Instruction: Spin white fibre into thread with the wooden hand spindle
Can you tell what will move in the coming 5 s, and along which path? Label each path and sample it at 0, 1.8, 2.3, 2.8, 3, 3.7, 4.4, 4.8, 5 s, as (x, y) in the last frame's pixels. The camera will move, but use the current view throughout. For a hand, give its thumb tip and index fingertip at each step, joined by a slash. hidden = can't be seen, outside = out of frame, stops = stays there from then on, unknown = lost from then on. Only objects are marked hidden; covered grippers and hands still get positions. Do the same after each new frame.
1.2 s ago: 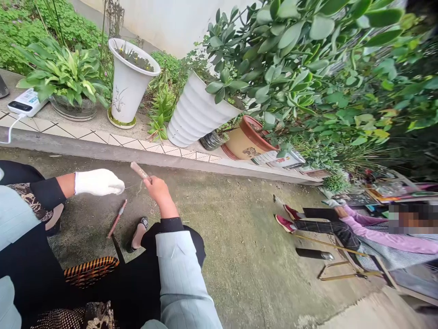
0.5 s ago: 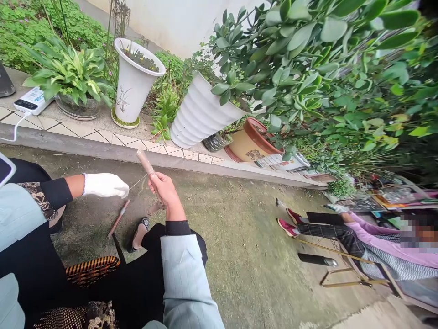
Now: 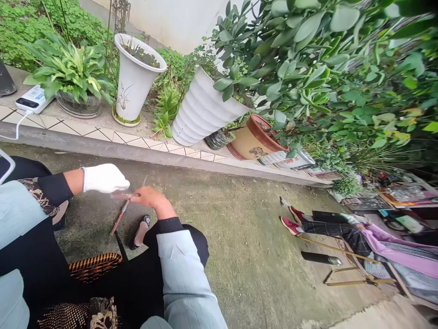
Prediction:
wooden stick wound with white thread: (130, 196) (149, 173) (155, 171) (141, 182) (125, 207) (151, 173) (170, 166) (141, 186) (119, 211)
reddish-brown wooden hand spindle: (120, 216) (104, 215) (105, 211) (118, 209) (117, 206) (119, 204) (117, 201) (120, 196) (117, 196)
left hand: (120, 188)/(118, 190) (129, 189)/(124, 194) (130, 184)/(127, 190) (128, 193)/(121, 194) (126, 187)/(119, 190) (130, 190)/(123, 193) (130, 186)/(123, 191) (127, 182)/(121, 187) (123, 176)/(118, 181)
right hand: (131, 200)/(136, 201) (149, 180)/(150, 181) (158, 182)/(151, 181) (144, 190)/(145, 191) (134, 212)/(133, 212) (151, 179)/(152, 179) (168, 169)/(167, 172) (144, 193)/(144, 192) (134, 215)/(127, 212)

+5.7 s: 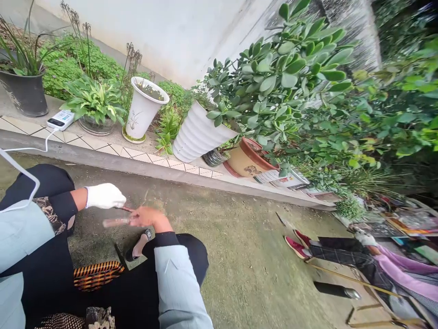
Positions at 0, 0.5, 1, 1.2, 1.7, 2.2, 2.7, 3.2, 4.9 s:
wooden stick wound with white thread: (124, 221) (164, 183) (130, 212) (158, 183) (134, 212) (152, 188) (132, 218) (149, 191) (157, 181)
reddish-brown wooden hand spindle: (126, 209) (133, 204) (132, 203) (132, 203) (129, 199) (128, 194) (130, 195) (125, 191) hidden
left hand: (121, 205)/(114, 207) (132, 204)/(126, 210) (127, 198)/(121, 202) (131, 202)/(124, 208) (123, 206)/(119, 207) (129, 207)/(122, 211) (126, 206)/(120, 210) (128, 211)/(121, 215) unknown
right hand: (131, 224)/(130, 222) (160, 187)/(158, 189) (138, 219)/(131, 215) (158, 191)/(154, 190) (137, 216)/(136, 216) (152, 193)/(151, 195) (143, 222)/(138, 219) (149, 196)/(148, 197) (156, 188)/(153, 186)

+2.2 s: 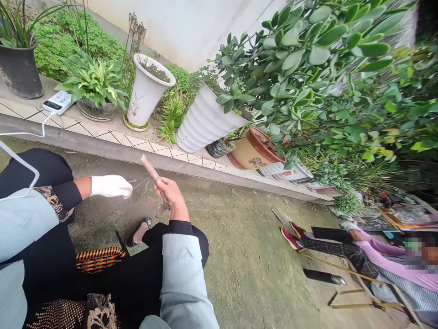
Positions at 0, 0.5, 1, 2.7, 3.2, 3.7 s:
wooden stick wound with white thread: (155, 176) (134, 206) (151, 179) (161, 170) (134, 196) (161, 171)
reddish-brown wooden hand spindle: (131, 182) (132, 183) (127, 178) hidden (119, 173) (118, 171)
right hand: (156, 181)/(154, 184) (146, 209)/(141, 207) (152, 184)/(151, 185) (159, 176)/(156, 174) (137, 203)/(136, 201) (158, 177)/(157, 179)

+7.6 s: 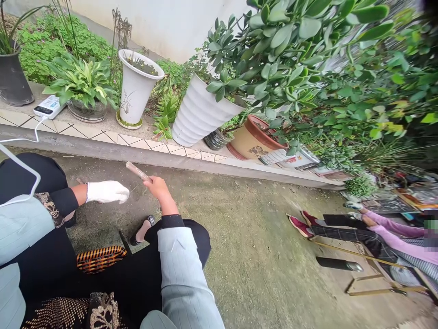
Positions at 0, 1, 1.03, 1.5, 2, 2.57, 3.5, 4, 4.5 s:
wooden stick wound with white thread: (143, 175) (163, 168) (163, 168) (121, 208) (137, 177) (123, 194) (135, 177) (149, 164) (123, 204)
left hand: (126, 197)/(120, 201) (125, 176)/(127, 176) (125, 177)/(127, 177) (122, 175)/(121, 173) (127, 176)/(128, 176) (122, 184)/(121, 185) (121, 182)/(121, 182) (121, 171)/(123, 172) (120, 187)/(119, 188)
right hand: (144, 183)/(146, 183) (161, 171)/(160, 174) (161, 172)/(159, 175) (133, 213)/(130, 211) (144, 187)/(139, 181) (133, 200)/(131, 200) (137, 184)/(138, 183) (150, 171)/(148, 171) (133, 209)/(130, 206)

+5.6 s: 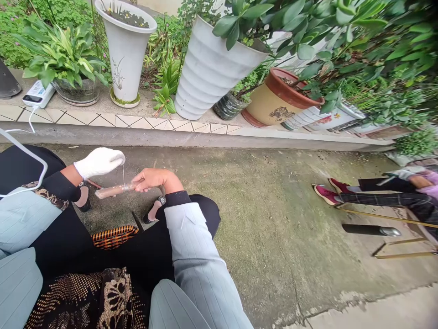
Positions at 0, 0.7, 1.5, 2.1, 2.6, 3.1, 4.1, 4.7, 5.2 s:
wooden stick wound with white thread: (121, 188) (139, 168) (149, 152) (126, 170) (138, 166) (137, 154) (137, 156) (124, 186) (147, 160)
reddish-brown wooden hand spindle: (95, 185) (103, 188) (102, 192) (100, 192) (99, 194) (98, 194) (90, 200) (89, 201) (96, 195)
left hand: (121, 162)/(120, 162) (127, 175)/(124, 179) (126, 173)/(122, 178) (123, 163)/(120, 169) (124, 169)/(121, 172) (128, 170)/(126, 175) (121, 161)/(119, 168) (128, 173)/(124, 179) (125, 169)/(124, 174)
right hand: (137, 192)/(131, 191) (146, 175)/(147, 174) (150, 161)/(152, 161) (139, 177)/(134, 174) (143, 173)/(144, 172) (140, 166)/(140, 166) (144, 169)/(138, 163) (138, 189)/(132, 186) (151, 169)/(151, 167)

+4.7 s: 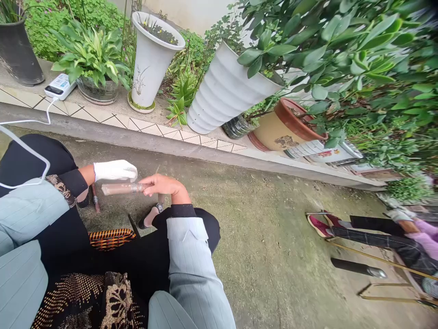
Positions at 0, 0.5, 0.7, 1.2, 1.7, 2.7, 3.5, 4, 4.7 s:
wooden stick wound with white thread: (131, 188) (155, 165) (133, 192) (156, 157) (136, 190) (126, 190) (131, 169) (153, 151) (165, 143)
reddish-brown wooden hand spindle: (95, 198) (104, 194) (102, 193) (104, 197) (102, 195) (98, 192) (105, 176) (109, 172) (105, 175)
left hand: (136, 176)/(132, 181) (135, 172)/(133, 177) (130, 158)/(129, 163) (139, 181)/(134, 184) (136, 174)/(132, 178) (132, 151)/(129, 155) (135, 153)/(128, 156) (141, 156)/(134, 161) (140, 163)/(135, 168)
right hand: (145, 194)/(139, 190) (158, 174)/(158, 173) (144, 198)/(140, 196) (160, 166)/(159, 164) (149, 194)/(144, 191) (138, 196)/(133, 192) (145, 169)/(142, 169) (156, 159)/(155, 159) (166, 150)/(166, 151)

